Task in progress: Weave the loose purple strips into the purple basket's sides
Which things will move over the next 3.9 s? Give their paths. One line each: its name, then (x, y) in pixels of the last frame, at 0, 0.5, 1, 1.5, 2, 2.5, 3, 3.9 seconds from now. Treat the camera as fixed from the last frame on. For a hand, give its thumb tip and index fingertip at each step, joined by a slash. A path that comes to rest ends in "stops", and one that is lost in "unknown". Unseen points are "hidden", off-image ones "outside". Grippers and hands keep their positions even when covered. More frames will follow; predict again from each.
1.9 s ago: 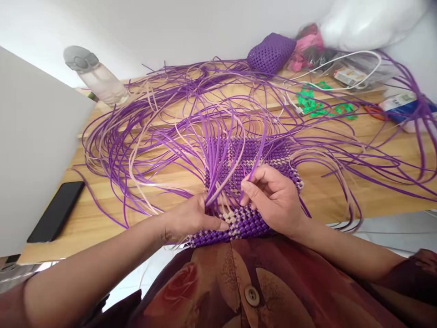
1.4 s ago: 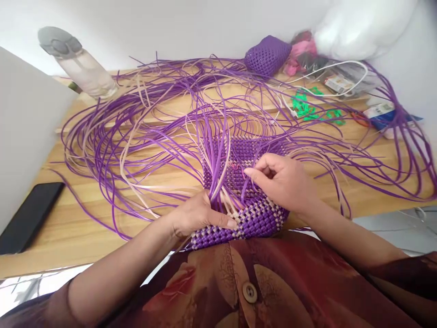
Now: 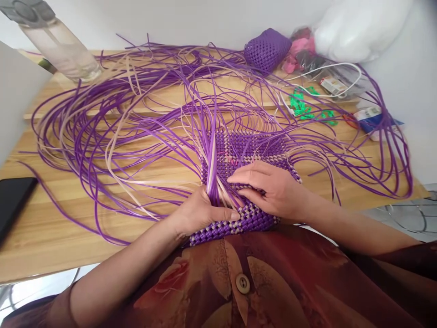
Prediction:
purple weaving strip: (236, 188) (238, 171) (246, 201) (257, 230) (246, 217) (246, 218) (234, 198) (252, 204)
left hand: (243, 218)/(239, 207) (243, 219)/(239, 208) (241, 216)/(235, 213) (250, 213)/(245, 206) (247, 211)/(241, 208) (250, 215)/(245, 205) (250, 213)/(239, 209) (250, 209)/(237, 206)
right hand: (242, 188)/(230, 184) (262, 189)/(250, 189) (259, 207)/(248, 210) (248, 211)/(225, 191) (253, 228)/(243, 203) (253, 205)/(232, 195) (248, 206)/(250, 212) (256, 205)/(260, 212)

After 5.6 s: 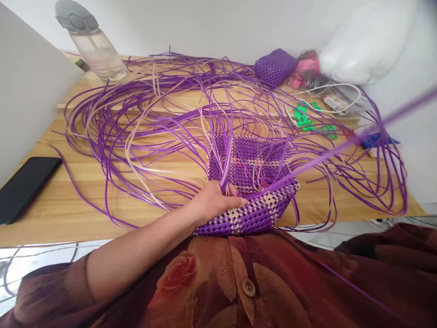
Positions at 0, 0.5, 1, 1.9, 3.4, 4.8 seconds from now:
purple weaving strip: hidden (234, 170) (242, 170) (243, 192) (254, 147) (203, 173)

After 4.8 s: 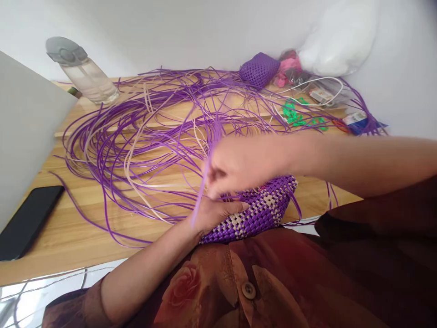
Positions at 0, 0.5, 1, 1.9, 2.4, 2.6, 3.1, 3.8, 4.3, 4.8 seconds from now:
purple and beige half-woven basket: (246, 193) (247, 189) (250, 189) (252, 187) (251, 187) (251, 188) (251, 186) (255, 185) (257, 186) (260, 186)
purple weaving strip: (203, 184) (248, 191) (259, 191) (244, 203) (239, 190) (235, 195) (240, 189) (257, 213) (260, 217) (262, 224)
left hand: (250, 205)/(241, 201) (247, 208)/(242, 202) (241, 203)/(236, 209) (243, 208)/(237, 210) (242, 207)/(235, 209) (241, 208)/(235, 208) (241, 210)/(235, 210) (251, 211)/(240, 211) (254, 215)/(244, 215) (254, 215)/(245, 217)
right hand: (204, 174)/(208, 172) (231, 202)/(231, 207) (240, 214)/(231, 203) (243, 201)/(240, 205) (245, 199)/(246, 200) (243, 205)/(242, 205) (244, 202)/(245, 205) (261, 214)/(262, 209) (270, 224)/(274, 225) (272, 235)/(278, 242)

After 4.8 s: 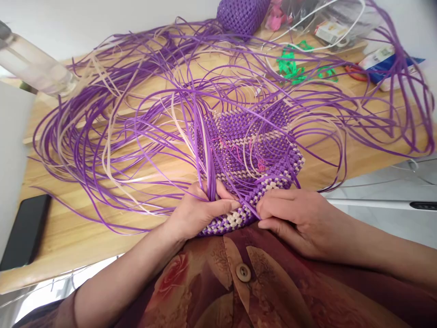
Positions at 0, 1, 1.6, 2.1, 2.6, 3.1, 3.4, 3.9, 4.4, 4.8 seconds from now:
purple and beige half-woven basket: (247, 168) (245, 167) (244, 168) (243, 167) (242, 168) (240, 171) (239, 172) (238, 170) (236, 171) (232, 172)
purple weaving strip: (251, 210) (243, 199) (250, 205) (216, 161) (205, 114) (229, 195) (225, 197) (229, 136) (214, 177) (222, 160)
left hand: (241, 202)/(233, 204) (237, 192)/(234, 200) (245, 196)/(239, 201) (247, 194)/(236, 201) (243, 196)/(237, 195) (237, 212)/(236, 198) (236, 217)/(235, 199) (233, 206)/(227, 196) (233, 207)/(228, 195) (233, 204)/(233, 197)
right hand: (262, 222)/(270, 227) (245, 207)/(259, 212) (254, 206)/(272, 215) (218, 167)/(228, 167) (210, 124)/(213, 128) (232, 194)/(240, 197) (228, 199)/(240, 199) (235, 170)/(230, 170) (222, 181)/(211, 183) (241, 196)/(225, 199)

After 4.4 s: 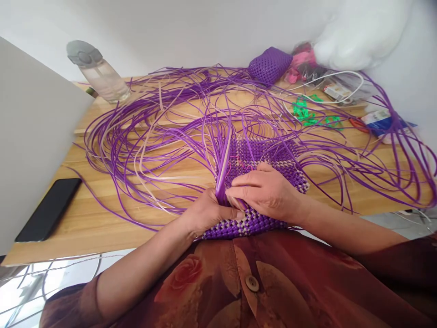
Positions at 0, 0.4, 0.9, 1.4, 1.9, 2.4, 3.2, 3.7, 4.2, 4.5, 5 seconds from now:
purple weaving strip: (234, 190) (246, 176) (259, 191) (254, 214) (251, 201) (244, 201) (223, 197) (248, 197) (274, 168) (208, 174) (213, 175)
left hand: (249, 219)/(243, 208) (249, 217)/(248, 211) (251, 216)/(243, 215) (250, 215)/(250, 212) (255, 214)/(244, 213) (253, 213)/(247, 213) (255, 211)/(250, 204) (256, 213)/(244, 212) (255, 210)/(246, 205) (256, 212)/(249, 200) (257, 212)/(251, 197)
right hand: (240, 195)/(230, 194) (259, 209)/(244, 210) (271, 191)/(268, 196) (249, 216)/(234, 199) (255, 195)/(239, 199) (244, 198)/(239, 203) (232, 207)/(236, 205) (242, 188)/(250, 186) (233, 195)/(235, 199) (221, 193)/(226, 197) (215, 187)/(234, 185)

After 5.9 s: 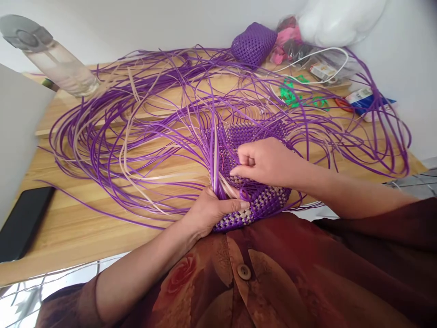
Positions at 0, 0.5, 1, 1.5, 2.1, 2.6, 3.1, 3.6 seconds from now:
purple weaving strip: (238, 164) (312, 164) (250, 195) (248, 193) (251, 195) (252, 195) (255, 197) (261, 195)
left hand: (250, 204)/(243, 197) (247, 194)/(239, 195) (249, 198)/(244, 196) (253, 200)/(245, 197) (250, 201)/(241, 199) (250, 195)/(238, 199) stops
right hand: (233, 170)/(248, 169) (284, 178)/(297, 200) (259, 194)/(253, 197) (260, 194)/(253, 196) (259, 199)/(253, 195) (261, 198)/(259, 202) (267, 199)/(258, 200) (267, 197)/(266, 202)

